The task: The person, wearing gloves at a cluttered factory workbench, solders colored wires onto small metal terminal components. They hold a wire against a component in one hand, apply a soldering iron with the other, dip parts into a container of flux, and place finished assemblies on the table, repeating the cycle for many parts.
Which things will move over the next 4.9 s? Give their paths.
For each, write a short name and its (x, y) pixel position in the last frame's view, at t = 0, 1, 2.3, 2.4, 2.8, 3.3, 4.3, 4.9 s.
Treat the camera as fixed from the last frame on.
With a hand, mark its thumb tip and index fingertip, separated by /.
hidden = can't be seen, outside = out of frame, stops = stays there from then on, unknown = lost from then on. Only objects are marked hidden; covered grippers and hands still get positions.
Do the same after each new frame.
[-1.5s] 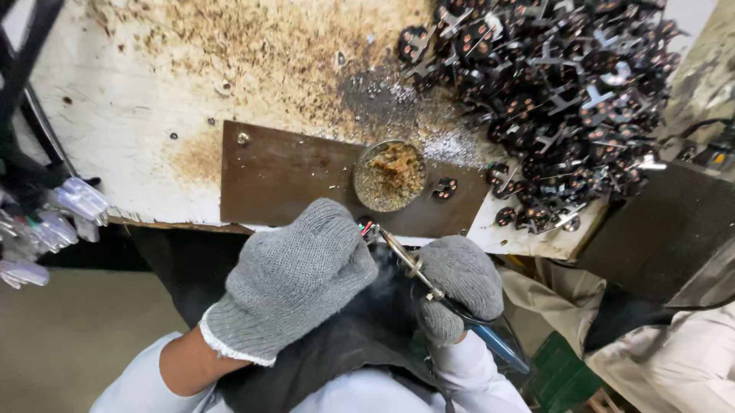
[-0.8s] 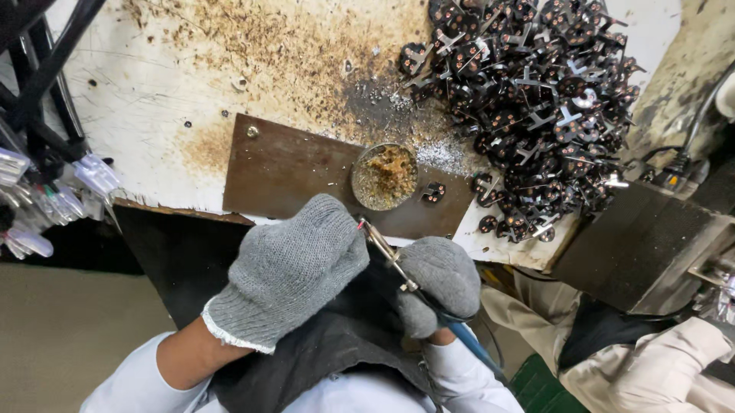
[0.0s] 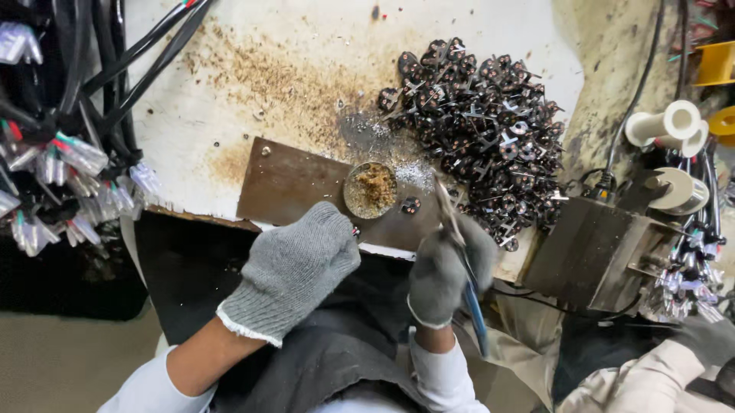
blue-handled soldering iron: (464, 266) (446, 249) (470, 256) (470, 234) (443, 251) (413, 253) (420, 286) (405, 245)
black cable with colored wires and attached terminal: (353, 232) (311, 215) (292, 235) (293, 234) (297, 236) (286, 247) (261, 265) outside
left hand: (355, 249)/(345, 239) (321, 218)/(304, 217) (314, 230)/(289, 233) (314, 229)/(289, 232) (316, 231)/(293, 233) (314, 242)/(294, 238) (258, 248)/(235, 225) outside
right hand: (462, 252)/(478, 236) (435, 218)/(435, 200) (468, 211)/(492, 204) (466, 194)/(496, 177) (430, 223)/(445, 207) (408, 235)/(424, 217) (395, 241)/(402, 236) (388, 223)/(404, 213)

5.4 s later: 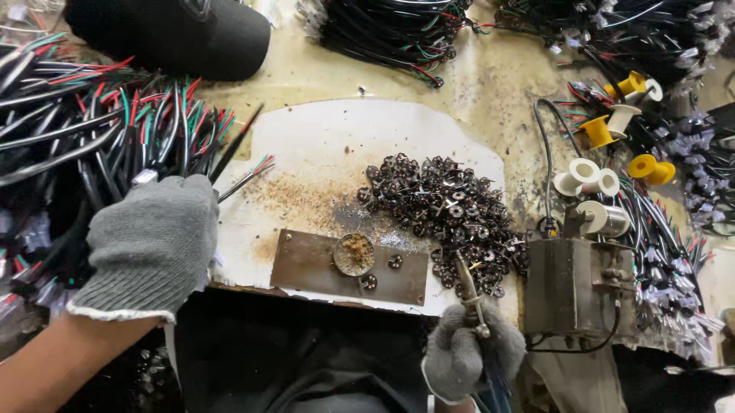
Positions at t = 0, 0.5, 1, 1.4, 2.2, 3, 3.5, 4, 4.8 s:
blue-handled soldering iron: (483, 335) (439, 339) (409, 341) (414, 329) (421, 346) (418, 343) (412, 356) (401, 310) (435, 351)
black cable with colored wires: (197, 190) (378, 349) (349, 352) (361, 339) (361, 344) (362, 336) (347, 308) (334, 276) (346, 309)
left hand: (197, 210)/(189, 214) (364, 344)/(367, 339) (347, 355)/(349, 349) (359, 345)/(359, 343) (365, 347)/(360, 336) (366, 340)/(363, 331) (351, 308)/(347, 304) (348, 272)/(338, 277) (356, 311)/(352, 302)
right hand: (447, 307)/(477, 303) (398, 341)/(411, 306) (377, 350)/(395, 317) (376, 348)/(401, 305) (385, 353)/(411, 321) (379, 346)/(409, 311) (381, 345)/(409, 320) (380, 297)/(384, 284) (406, 344)/(410, 332)

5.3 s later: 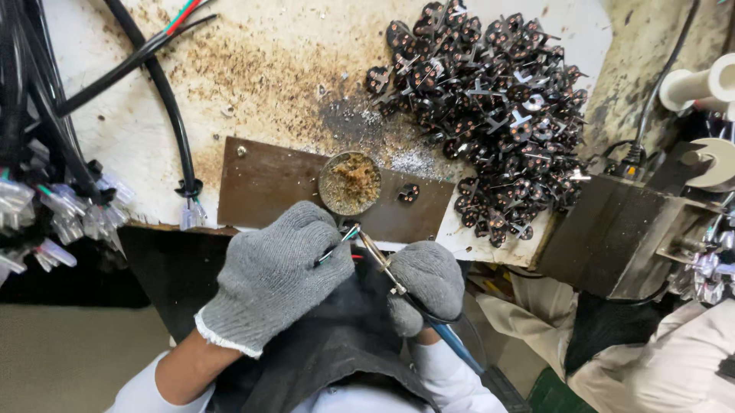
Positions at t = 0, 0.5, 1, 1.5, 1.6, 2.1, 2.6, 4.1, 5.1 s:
blue-handled soldering iron: (416, 303) (427, 300) (419, 297) (408, 303) (417, 298) (530, 315) (445, 250) (438, 301) (434, 278)
black cable with colored wires: (328, 252) (329, 256) (329, 256) (326, 257) (327, 254) (331, 248) (335, 245) (352, 285) (351, 278)
round black terminal component: (349, 228) (349, 228) (349, 228) (349, 228) (349, 228) (349, 228) (349, 228) (359, 271) (358, 270)
left hand: (351, 258)/(336, 246) (350, 255)/(332, 251) (351, 256)/(331, 248) (348, 257)/(331, 250) (348, 253)/(331, 249) (351, 252)/(329, 244) (353, 245)/(333, 238) (358, 310)/(355, 286) (352, 299)/(348, 288)
right hand: (390, 312)/(393, 269) (395, 280)/(399, 263) (392, 297)/(397, 262) (384, 295)/(390, 265) (389, 288)/(391, 263) (486, 259)/(508, 261) (436, 208)/(466, 194) (395, 289)/(425, 278) (387, 274)/(432, 249)

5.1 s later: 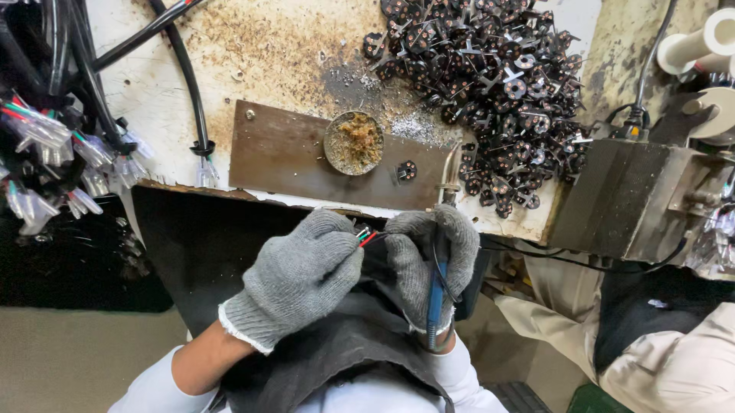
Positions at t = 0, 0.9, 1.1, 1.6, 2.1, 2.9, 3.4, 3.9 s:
blue-handled soldering iron: (441, 247) (428, 231) (423, 233) (383, 234) (376, 229) (378, 228) (390, 236) (415, 266)
black cable with colored wires: (357, 243) (336, 177) (343, 173) (353, 195) (318, 204) (329, 201) stops
round black terminal component: (363, 231) (253, 229) (221, 229) (372, 206) (359, 203) (335, 190) (336, 198) (336, 191)
left hand: (359, 263)/(354, 252) (355, 177)/(336, 187) (354, 174)/(334, 185) (350, 205)/(344, 201) (336, 194)/(324, 194) (332, 207)/(323, 200) (335, 212)/(317, 207) (343, 218)/(323, 208)
right hand: (395, 247)/(437, 217) (396, 213)/(423, 200) (395, 208)/(407, 203) (343, 227)/(373, 207) (327, 219)/(370, 203) (345, 210)/(360, 200) (364, 224)/(381, 203) (388, 259)/(391, 239)

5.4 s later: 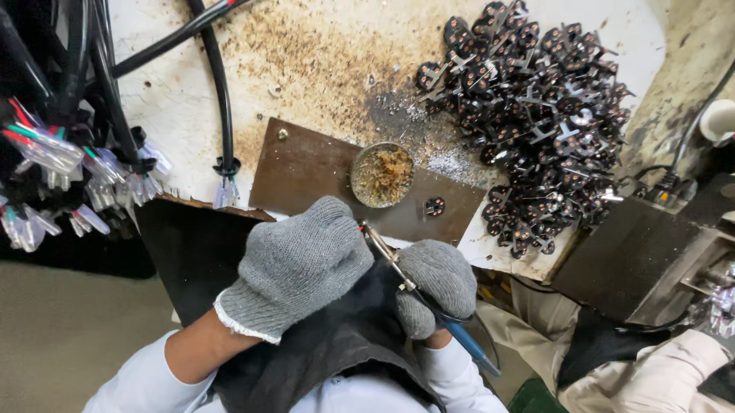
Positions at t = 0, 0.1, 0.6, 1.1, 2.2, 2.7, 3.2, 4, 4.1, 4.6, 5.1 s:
blue-handled soldering iron: (425, 301) (426, 301) (417, 301) (468, 293) (419, 281) (441, 305) (436, 301) (446, 296) (449, 290) stops
right hand: (393, 289)/(398, 266) (396, 288)/(401, 265) (390, 291)/(394, 269) (449, 293)/(454, 273) (392, 276)/(403, 237) (397, 295)/(400, 260) (385, 297)/(389, 268) (409, 275)/(410, 257) (410, 273)/(411, 255) (406, 267)/(414, 246) (418, 270)/(424, 251)

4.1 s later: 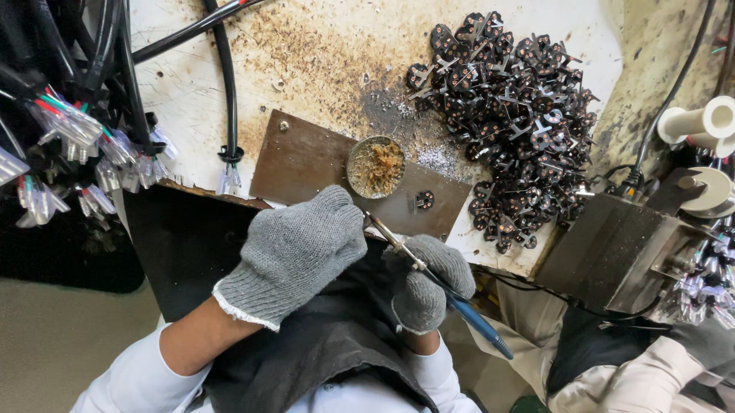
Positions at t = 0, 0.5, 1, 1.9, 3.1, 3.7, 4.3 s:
blue-handled soldering iron: (439, 283) (438, 284) (442, 282) (436, 251) (412, 262) (438, 265) (446, 253)
black cable with colored wires: (363, 225) (364, 230) (365, 228) (360, 219) (350, 221) (323, 229) outside
round black terminal component: (366, 223) (368, 230) (368, 226) hidden (352, 219) (344, 218) hidden
round black terminal component: (424, 200) (424, 200) (424, 200) (426, 202) (391, 213) stops
left hand: (360, 246)/(350, 228) (361, 248)/(350, 232) (362, 245)/(351, 231) (359, 232)/(345, 227) (351, 240)/(338, 234) (330, 237)/(317, 217) outside
right hand: (401, 267)/(401, 252) (397, 266)/(404, 246) (409, 264)/(414, 247) (419, 215)/(433, 200) (409, 230)/(416, 217) (411, 238)/(421, 225) (432, 222)/(451, 210)

